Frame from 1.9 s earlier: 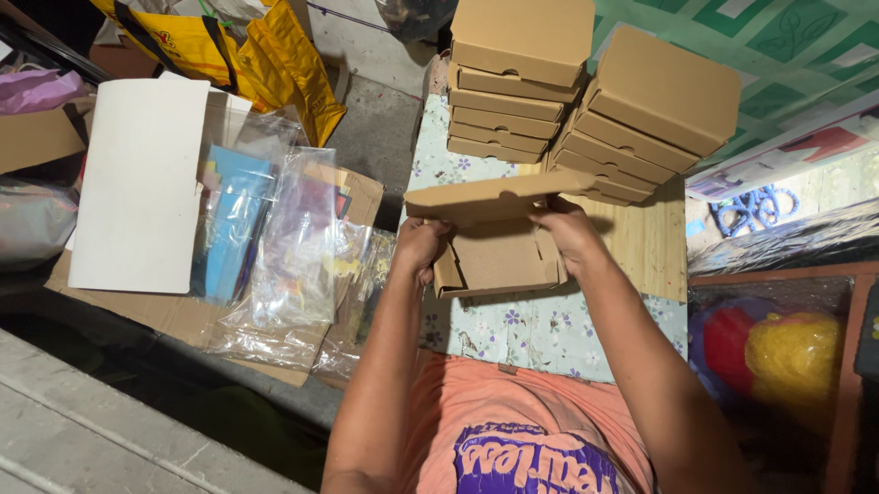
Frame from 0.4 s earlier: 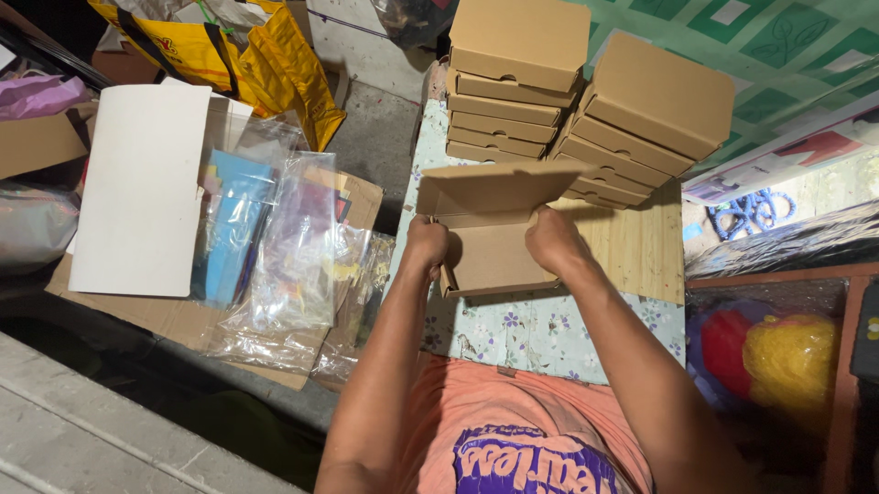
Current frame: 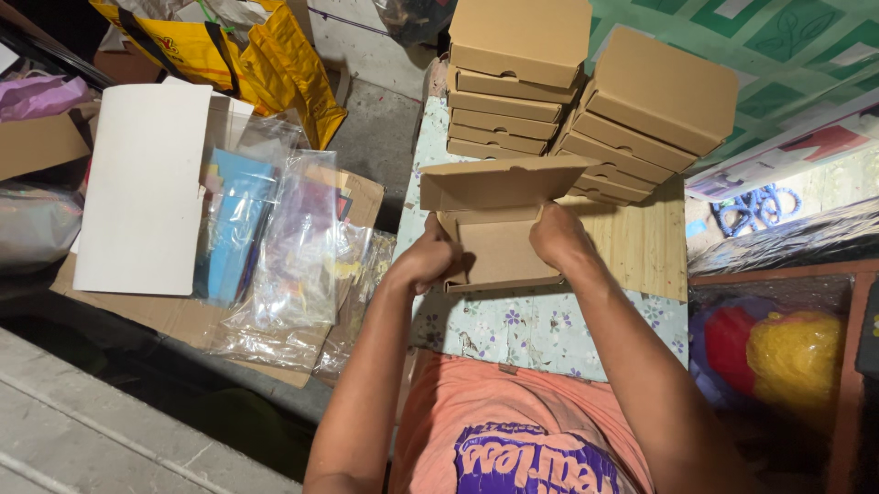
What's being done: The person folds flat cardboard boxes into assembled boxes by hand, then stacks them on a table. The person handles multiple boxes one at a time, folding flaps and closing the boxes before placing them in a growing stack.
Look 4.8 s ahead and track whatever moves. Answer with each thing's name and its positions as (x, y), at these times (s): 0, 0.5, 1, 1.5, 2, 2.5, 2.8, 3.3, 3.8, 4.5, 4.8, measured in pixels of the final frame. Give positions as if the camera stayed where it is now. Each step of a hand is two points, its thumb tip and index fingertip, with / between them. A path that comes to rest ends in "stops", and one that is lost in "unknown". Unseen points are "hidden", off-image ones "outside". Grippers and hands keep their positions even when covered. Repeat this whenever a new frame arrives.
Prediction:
brown cardboard box: (496, 229) (479, 235) (484, 239) (479, 228) (481, 225) (485, 228) (485, 225) (492, 216) (484, 221) stops
left hand: (456, 258)/(441, 225) (441, 225)/(441, 214) (436, 224)/(417, 205) (424, 229)/(422, 205) (427, 233)/(424, 209) (436, 237)/(436, 226) (434, 231)/(435, 217) (438, 221)/(441, 197) (422, 222)/(424, 197) (419, 218)/(411, 194) (421, 215)/(406, 197)
right hand: (543, 224)/(543, 210) (526, 237)/(510, 232) (530, 256)/(529, 240) (517, 230)/(527, 238) (521, 227)/(524, 218) (531, 238)/(533, 216) (539, 236)/(537, 206) (533, 230)/(531, 209) (531, 201)/(518, 200) (547, 192)/(534, 189) (556, 190)/(544, 190)

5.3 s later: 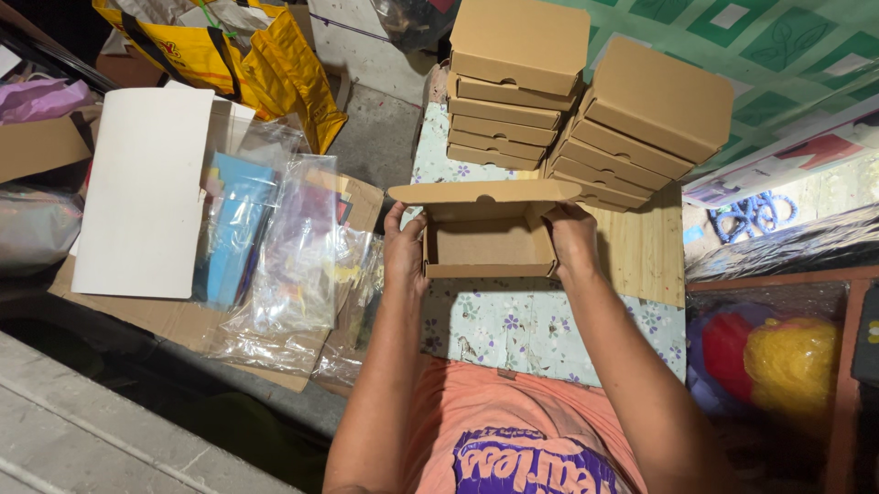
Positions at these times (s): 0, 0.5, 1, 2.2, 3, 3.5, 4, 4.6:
brown cardboard box: (488, 231) (487, 225) (498, 216) (489, 235) (479, 224) (495, 230) (500, 218) (502, 217)
left hand: (421, 217)/(406, 200) (419, 211)/(400, 202) (431, 211)/(418, 207) (421, 202)/(429, 204) (411, 201)/(430, 205) (454, 207)/(459, 193) (471, 210)/(462, 188) (465, 207)/(461, 190)
right hand: (543, 201)/(542, 195) (552, 202)/(536, 197) (567, 185)/(538, 194) (543, 201)/(527, 204) (518, 248)/(514, 215) (533, 241)/(529, 213) (528, 215)/(551, 190) (537, 208)/(545, 190)

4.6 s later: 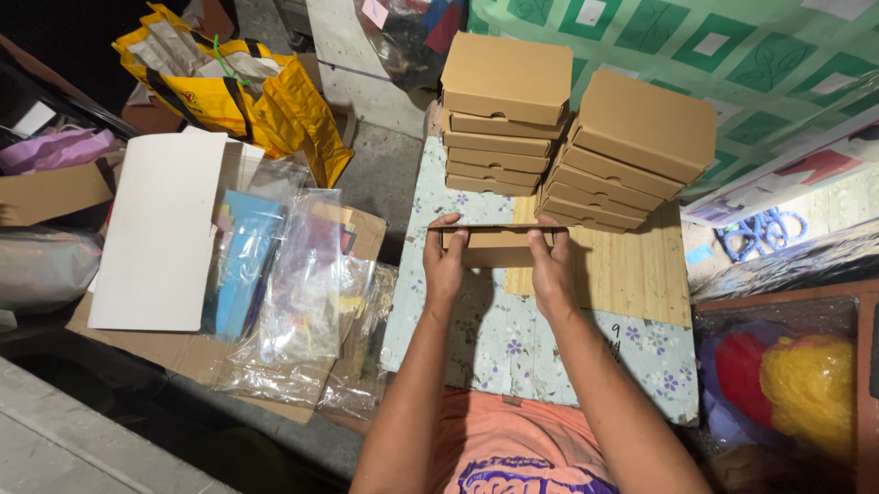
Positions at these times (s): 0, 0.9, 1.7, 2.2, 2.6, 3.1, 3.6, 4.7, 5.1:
brown cardboard box: (497, 244) (497, 239) (496, 238) (494, 239) (493, 237) (493, 238) (494, 239) (517, 247) (517, 259)
left hand: (461, 236)/(457, 220) (472, 236)/(457, 214) (475, 233)/(433, 208) (475, 231)/(431, 212) (474, 231)/(428, 210) (473, 228)/(430, 211) (475, 227)/(432, 209) (474, 191)/(477, 193) (485, 187)/(479, 202)
right hand: (531, 234)/(538, 217) (532, 231)/(535, 216) (543, 229)/(558, 212) (559, 218)/(560, 214) (557, 208)/(558, 216) (554, 213)/(557, 222) (550, 223)/(549, 211) (486, 168)/(473, 149) (498, 168)/(489, 153)

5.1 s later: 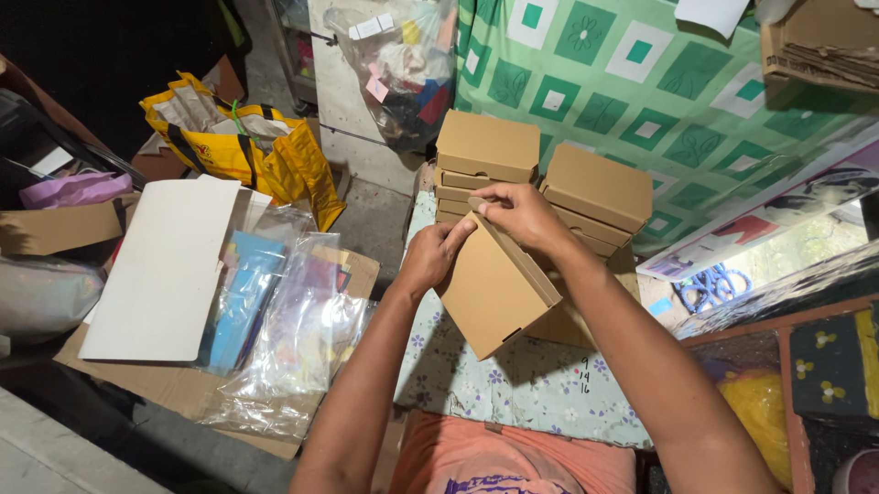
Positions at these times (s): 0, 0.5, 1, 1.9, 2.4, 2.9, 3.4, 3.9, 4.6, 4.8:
brown cardboard box: (496, 284) (497, 286) (492, 291) (469, 266) (490, 283) (494, 293) (492, 311) (487, 291) stops
left hand: (471, 223)/(465, 237) (466, 229)/(465, 241) (470, 231)/(467, 235) (416, 231)/(419, 239) (459, 253)/(449, 224) (464, 255)/(458, 251) (446, 261)/(446, 257) (456, 272)/(448, 259) (458, 285)/(445, 279) (459, 285)/(441, 270)
right hand: (481, 209)/(474, 198) (486, 211)/(479, 209) (479, 220)/(474, 217) (524, 246)/(507, 229) (541, 253)/(530, 235) (547, 246)/(531, 253) (532, 259)/(518, 262) (513, 275)/(536, 268) (508, 294)/(511, 288) (508, 299)/(507, 289)

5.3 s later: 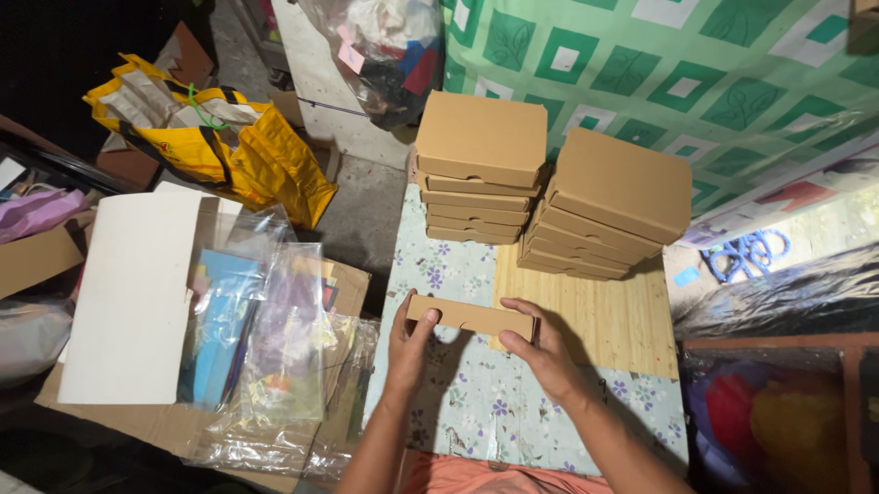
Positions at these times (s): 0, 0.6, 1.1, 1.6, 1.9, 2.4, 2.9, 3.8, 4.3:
brown cardboard box: (470, 317) (473, 309) (599, 277) (662, 172) (677, 176) (661, 178) (643, 179) (652, 186) (667, 188)
stack of two brown cardboard boxes: (615, 198) (615, 198) (615, 198) (615, 198) (615, 198) (615, 198) (615, 198) (634, 245) (645, 250)
left hand: (433, 310)/(415, 288) (451, 302)/(410, 280) (474, 297)/(474, 189) (503, 179)/(511, 171) (570, 165)/(559, 164) (595, 170)/(563, 179) (579, 162)/(543, 176) (592, 191)/(544, 210) (611, 197)/(575, 221)
right hand: (503, 337)/(503, 303) (506, 330)/(498, 300) (646, 272)/(611, 229) (721, 163)/(751, 115) (719, 166)/(746, 131) (687, 175)/(710, 143) (689, 168)/(704, 154) (688, 183)/(662, 180) (702, 184)/(676, 179)

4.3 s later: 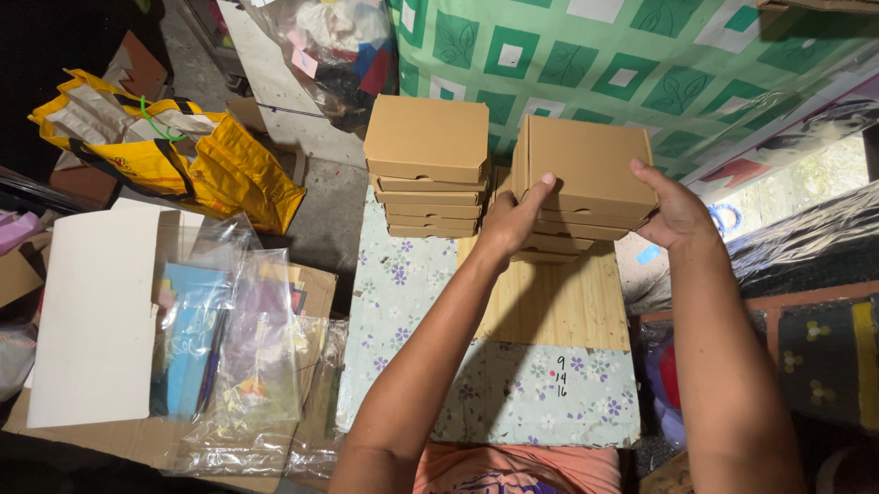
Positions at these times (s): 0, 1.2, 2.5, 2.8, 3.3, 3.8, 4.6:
brown cardboard box: (585, 167) (414, 258) (393, 259) stops
stack of two brown cardboard boxes: (580, 226) (420, 300) stops
stack of three brown cardboard boxes: (426, 152) (426, 152) (425, 143) (420, 140) (431, 145) (408, 200) (414, 221)
left hand: (550, 179)/(526, 204) (385, 271)/(386, 275) (383, 139)/(389, 154) (383, 143)/(388, 146) (386, 130)/(392, 148) (366, 226)/(355, 207) (353, 199)/(388, 206)
right hand: (638, 162)/(617, 159) (457, 256)/(465, 237) (479, 137)/(474, 142) (477, 138)/(471, 140) (488, 112)/(484, 123) (480, 208)/(472, 190) (472, 204)/(449, 212)

